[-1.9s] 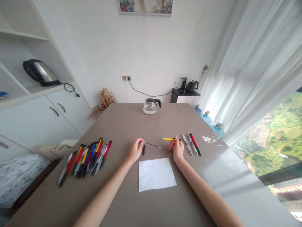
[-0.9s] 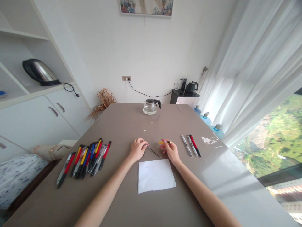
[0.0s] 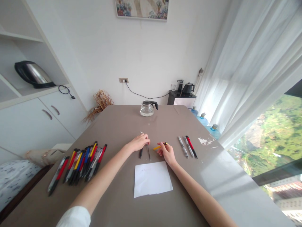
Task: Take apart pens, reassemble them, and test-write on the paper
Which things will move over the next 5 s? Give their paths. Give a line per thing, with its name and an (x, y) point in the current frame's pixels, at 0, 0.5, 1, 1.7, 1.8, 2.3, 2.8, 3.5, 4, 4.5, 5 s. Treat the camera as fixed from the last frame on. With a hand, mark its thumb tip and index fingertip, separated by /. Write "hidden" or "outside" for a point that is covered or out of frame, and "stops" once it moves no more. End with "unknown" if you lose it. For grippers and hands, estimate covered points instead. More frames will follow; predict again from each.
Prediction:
yellow pen barrel: (158, 148) (158, 148) (158, 147) (157, 148) (158, 148) (158, 148) (155, 147) (151, 151) (151, 148) (151, 145) (156, 146)
black pen cap with clip: (164, 144) (164, 144) (165, 144) (165, 144) (165, 144) (165, 144) (160, 143) (161, 142) (160, 149) (161, 151) (162, 152)
left hand: (148, 143)/(150, 146) (139, 135)/(144, 133) (143, 135)/(144, 136) (153, 149)/(153, 151) (153, 150)/(153, 152) (157, 149)/(158, 145) (156, 148)/(155, 151) (157, 149)/(152, 158) (154, 145)/(147, 153) (152, 146)/(154, 150) (155, 148)/(157, 151)
right hand: (162, 143)/(158, 145) (162, 143)/(158, 145) (162, 143)/(158, 145) (163, 143)/(159, 145) (163, 143)/(159, 145) (163, 144)/(158, 146) (164, 143)/(159, 144) (166, 141)/(162, 142) (163, 145)/(164, 152) (162, 147)/(166, 152) (162, 143)/(160, 144)

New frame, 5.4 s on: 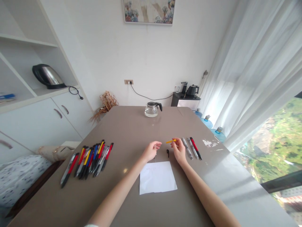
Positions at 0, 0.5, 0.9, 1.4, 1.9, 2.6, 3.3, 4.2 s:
yellow pen barrel: (171, 141) (164, 147) (165, 151) (162, 154) (162, 154) (162, 154) hidden (164, 153)
left hand: (157, 148)/(162, 145) (162, 147)/(163, 144) (154, 142)/(155, 141) (149, 149)/(145, 148) (143, 148)/(140, 151) (149, 147)/(145, 149) stops
right hand: (174, 142)/(173, 140) (165, 154)/(164, 152) (166, 150)/(166, 152) (154, 140)/(153, 141) (158, 141)/(161, 143) (151, 152)/(151, 153) (155, 150)/(154, 150) (165, 145)/(165, 143)

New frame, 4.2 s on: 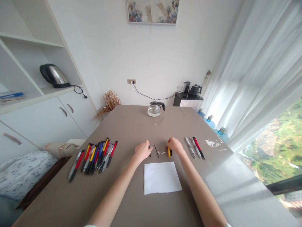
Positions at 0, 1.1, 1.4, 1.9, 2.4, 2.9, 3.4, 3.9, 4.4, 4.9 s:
yellow pen barrel: (169, 151) (159, 140) (159, 141) (158, 141) (157, 140) (160, 142) (160, 142) (157, 140) stops
small white pen plunger: (163, 153) (163, 153) (163, 153) (163, 153) (163, 153) (162, 136) hidden hidden hidden hidden
left hand: (152, 148)/(149, 146) (159, 142)/(162, 139) (159, 142)/(163, 140) (159, 143)/(159, 137) (158, 142)/(158, 136) (160, 146)/(161, 141) (160, 146)/(162, 142) (158, 143)/(158, 138) (157, 142)/(157, 139) (158, 144)/(159, 141)
right hand: (168, 144)/(169, 142) (159, 137)/(158, 137) (162, 135)/(160, 136) (163, 139)/(161, 134) (166, 154)/(164, 153) (166, 136)/(162, 136) (165, 137)/(162, 138) (164, 138)/(162, 137) (161, 151)/(161, 152) (164, 140)/(162, 141)

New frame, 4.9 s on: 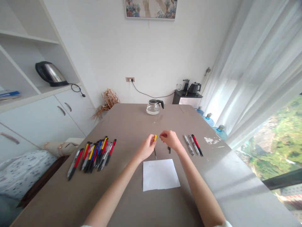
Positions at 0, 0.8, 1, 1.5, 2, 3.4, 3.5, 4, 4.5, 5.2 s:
yellow pen barrel: (155, 138) (156, 139) (155, 139) (150, 135) (149, 135) (154, 138) (153, 138) (148, 135) stops
thin ink refill: (155, 153) (155, 153) (155, 153) (155, 153) (155, 146) (158, 131) (156, 130) (148, 128) (147, 128) (149, 130)
left hand: (157, 142)/(157, 139) (158, 142)/(159, 140) (157, 142)/(159, 140) (153, 137)/(154, 136) (152, 136)/(152, 136) (155, 141)/(157, 139) (155, 140)/(157, 139) (150, 136)/(151, 136) (149, 136)/(150, 135) (151, 137)/(151, 137)
right hand: (163, 137)/(161, 138) (161, 135)/(158, 136) (160, 136)/(156, 137) (157, 140)/(158, 142) (160, 150)/(158, 150) (159, 135)/(158, 136) (158, 136)/(156, 137) (154, 138)/(153, 139) (151, 146)/(149, 144) (155, 140)/(154, 140)

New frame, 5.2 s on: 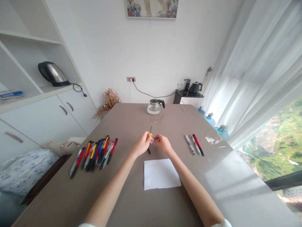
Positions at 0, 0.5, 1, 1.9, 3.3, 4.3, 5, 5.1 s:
yellow pen barrel: (150, 135) (155, 141) (155, 141) (155, 141) (149, 136) (153, 140) (150, 139) (150, 139)
black pen grip section: (149, 151) hidden hidden hidden (150, 146) (163, 126) (156, 132) (156, 133)
thin ink refill: (151, 129) (159, 136) (159, 136) (159, 136) (152, 129) (157, 134) hidden hidden
left hand: (152, 137)/(153, 137) (157, 143)/(157, 144) (157, 143)/(158, 144) (156, 143)/(157, 144) (151, 137)/(152, 138) (155, 141)/(155, 144) (154, 138)/(154, 141) (155, 139)/(154, 141)
right hand: (156, 139)/(155, 140) (167, 127)/(165, 126) (167, 128)/(164, 127) (167, 127)/(165, 125) (154, 147)/(154, 148) (164, 127)/(163, 127) (161, 131)/(158, 132) (161, 132)/(159, 134)

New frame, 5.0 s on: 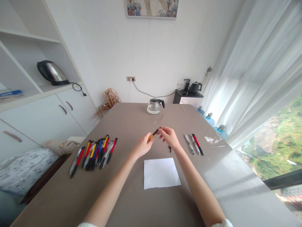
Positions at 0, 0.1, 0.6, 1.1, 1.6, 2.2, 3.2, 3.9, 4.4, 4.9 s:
yellow pen barrel: (150, 138) (150, 138) (151, 139) (151, 139) (152, 139) (152, 141) (152, 140) (146, 133) (149, 136) (149, 133)
black pen grip section: (156, 132) (156, 132) (157, 136) (158, 136) (159, 136) (158, 138) (158, 137) (149, 127) (137, 130) (134, 131)
black pen cap with clip: (170, 149) (170, 149) (170, 149) (170, 149) (170, 149) (170, 149) (170, 149) (170, 149) (171, 150) (158, 135)
left hand: (154, 138)/(154, 140) (155, 138)/(154, 141) (155, 139)/(155, 138) (156, 140)/(155, 138) (154, 137)/(154, 142) (157, 141)/(156, 139) (156, 140)/(157, 139) (149, 134)/(150, 131) (144, 132)/(143, 133) (142, 132)/(141, 131)
right hand: (160, 130)/(158, 132) (161, 131)/(159, 133) (161, 131)/(162, 141) (163, 134)/(164, 139) (163, 138)/(162, 138) (162, 136)/(163, 141) (161, 134)/(166, 141) (168, 143)/(170, 142) (172, 149)/(170, 148) (161, 134)/(160, 131)

